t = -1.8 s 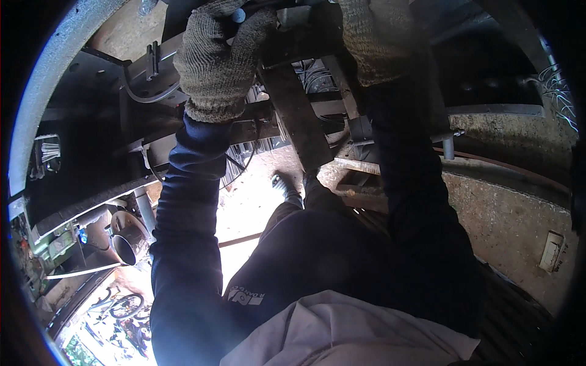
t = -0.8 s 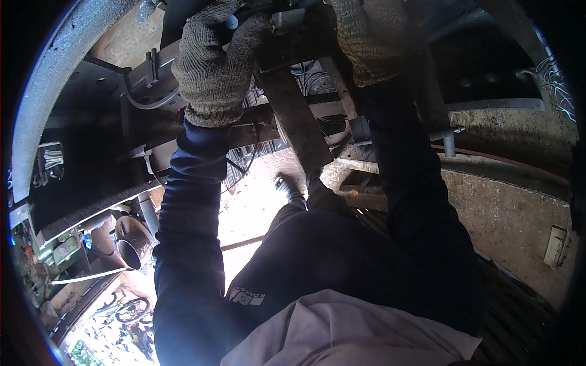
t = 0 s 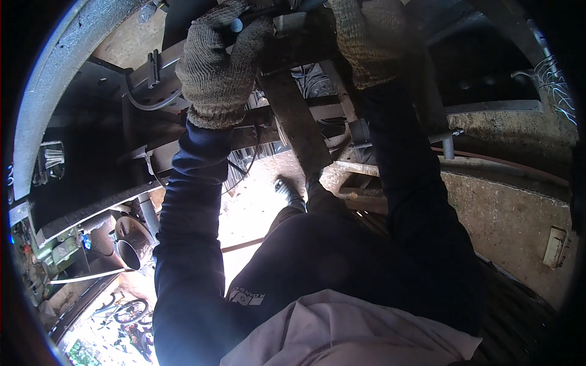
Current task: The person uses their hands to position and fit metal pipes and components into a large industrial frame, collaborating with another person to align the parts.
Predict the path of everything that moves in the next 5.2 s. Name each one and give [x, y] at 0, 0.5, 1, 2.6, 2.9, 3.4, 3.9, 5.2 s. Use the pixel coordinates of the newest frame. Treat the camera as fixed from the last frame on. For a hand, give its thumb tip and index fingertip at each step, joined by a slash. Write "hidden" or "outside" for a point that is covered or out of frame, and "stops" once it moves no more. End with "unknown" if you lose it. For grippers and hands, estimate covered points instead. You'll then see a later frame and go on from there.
curved metal rod: [277, 9] [278, 9] [276, 9] [282, 9] [284, 9] [287, 9] [288, 7] outside
left hand: [270, 23]/outside [261, 21]/[239, 8] [257, 23]/[234, 12] [269, 27]/[249, 5] [266, 31]/[238, 13] [255, 32]/[235, 16] [269, 29]/[247, 10] [260, 12]/outside
right hand: outside outside outside outside outside outside outside [346, 1]/outside

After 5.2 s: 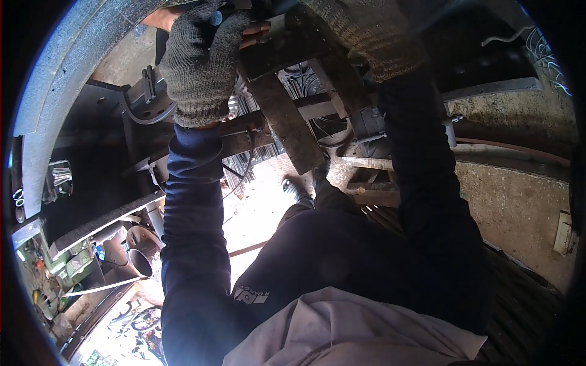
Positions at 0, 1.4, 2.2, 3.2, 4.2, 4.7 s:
left hand: [236, 23]/[219, 9] [244, 29]/[228, 11] [248, 28]/[230, 9] [245, 29]/[233, 10] [248, 28]/[234, 9] [245, 26]/[229, 10]

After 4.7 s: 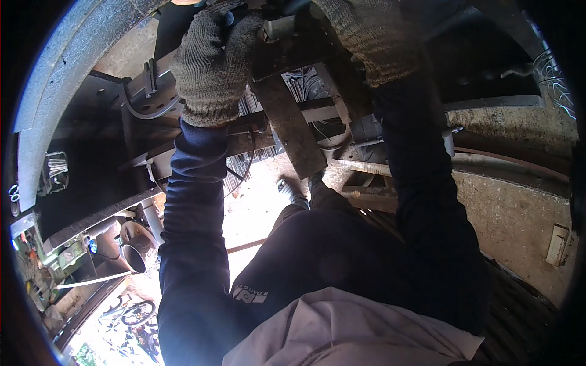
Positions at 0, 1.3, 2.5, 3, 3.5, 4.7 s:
right hand: [332, 0]/outside [331, 3]/outside outside outside outside outside

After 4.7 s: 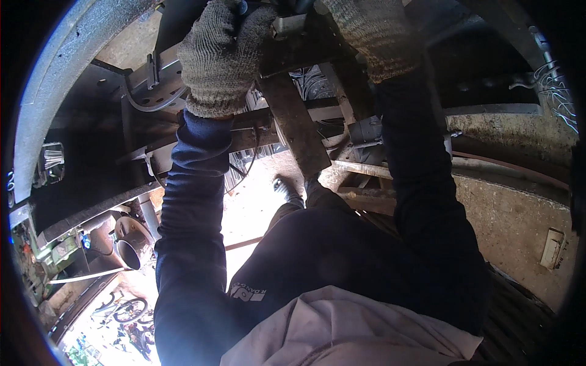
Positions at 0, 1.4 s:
left hand: [267, 17]/[250, 0] outside

